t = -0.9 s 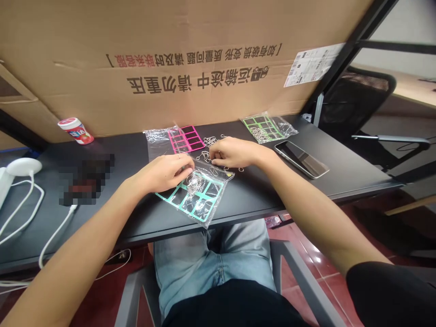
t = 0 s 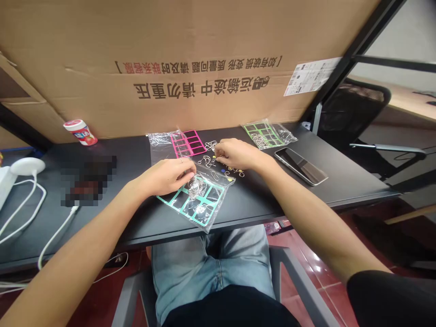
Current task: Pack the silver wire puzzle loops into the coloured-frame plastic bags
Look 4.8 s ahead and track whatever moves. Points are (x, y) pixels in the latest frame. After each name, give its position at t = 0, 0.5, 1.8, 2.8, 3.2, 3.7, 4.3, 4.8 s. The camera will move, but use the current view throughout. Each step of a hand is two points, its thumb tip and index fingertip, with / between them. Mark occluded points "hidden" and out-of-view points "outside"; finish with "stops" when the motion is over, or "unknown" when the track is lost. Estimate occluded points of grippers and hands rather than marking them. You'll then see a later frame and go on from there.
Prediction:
right hand: (219, 160)/(219, 159) (219, 147)/(216, 147) (221, 142)/(214, 145) (205, 168)/(202, 168) (212, 160)/(211, 154) (221, 161)/(216, 163) stops

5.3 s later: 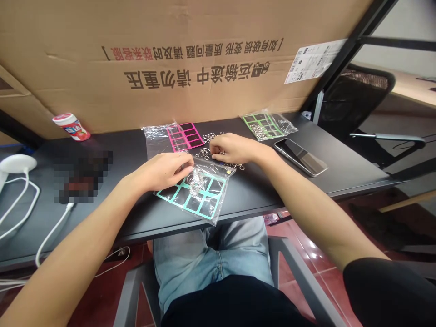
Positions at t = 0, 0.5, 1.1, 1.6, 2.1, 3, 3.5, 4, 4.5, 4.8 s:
clear plastic bag with teal frame: (196, 186) (196, 186) (196, 185) (195, 185) (195, 187) (195, 176) (195, 186) stops
left hand: (191, 169)/(189, 171) (191, 169)/(190, 170) (191, 170)/(190, 170) (191, 170)/(191, 170) (190, 169)/(188, 171) (184, 156)/(185, 157) (184, 165)/(181, 168) stops
right hand: (217, 157)/(216, 158) (216, 160)/(215, 161) (215, 163)/(214, 162) (215, 163)/(214, 163) (215, 159)/(214, 159) (210, 146)/(209, 146) (222, 161)/(220, 159) (217, 148)/(212, 147) (223, 154)/(221, 156) (218, 153)/(214, 151)

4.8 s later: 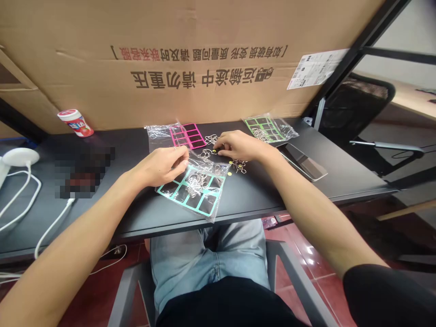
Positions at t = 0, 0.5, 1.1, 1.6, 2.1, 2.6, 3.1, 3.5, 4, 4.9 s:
right hand: (220, 154)/(215, 152) (215, 155)/(214, 154) (224, 146)/(222, 151) (218, 152)/(218, 154) (221, 159)/(220, 157) (221, 163)/(215, 160) (227, 158)/(223, 159) (229, 157)/(226, 156) (226, 155)/(224, 157) (233, 154)/(227, 155)

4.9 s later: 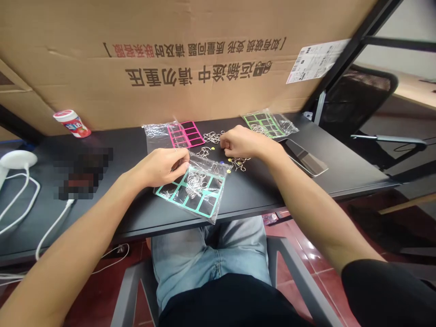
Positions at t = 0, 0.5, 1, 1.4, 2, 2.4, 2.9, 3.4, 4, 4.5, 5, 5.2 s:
right hand: (232, 151)/(226, 152) (228, 140)/(222, 142) (206, 151)/(197, 143) (208, 153)/(203, 156) (221, 138)/(213, 141) (206, 148)/(201, 146) (221, 147)/(214, 150) (222, 142)/(215, 144) (223, 145)/(214, 146) (222, 145)/(213, 146) (222, 151)/(215, 152) (222, 148)/(214, 150)

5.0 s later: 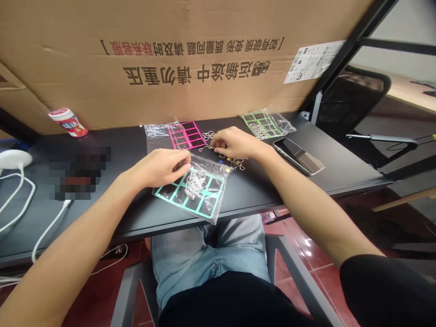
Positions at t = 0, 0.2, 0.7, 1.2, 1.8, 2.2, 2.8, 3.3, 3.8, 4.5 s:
right hand: (221, 150)/(214, 151) (221, 148)/(213, 149) (209, 156)/(206, 156) (222, 148)/(224, 144) (229, 152)/(226, 153) (232, 152)/(224, 153) (231, 151)/(223, 152) (225, 154)/(223, 154) (222, 156)/(220, 155) (228, 142)/(221, 144)

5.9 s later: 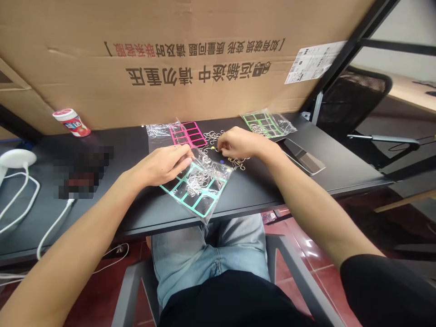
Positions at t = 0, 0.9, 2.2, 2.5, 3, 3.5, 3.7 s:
right hand: (227, 151)/(222, 154) (210, 160)/(208, 156) (221, 164)/(217, 162) (226, 164)/(219, 164) (210, 152)/(208, 152) (238, 163)/(236, 152) (236, 160)/(233, 156)

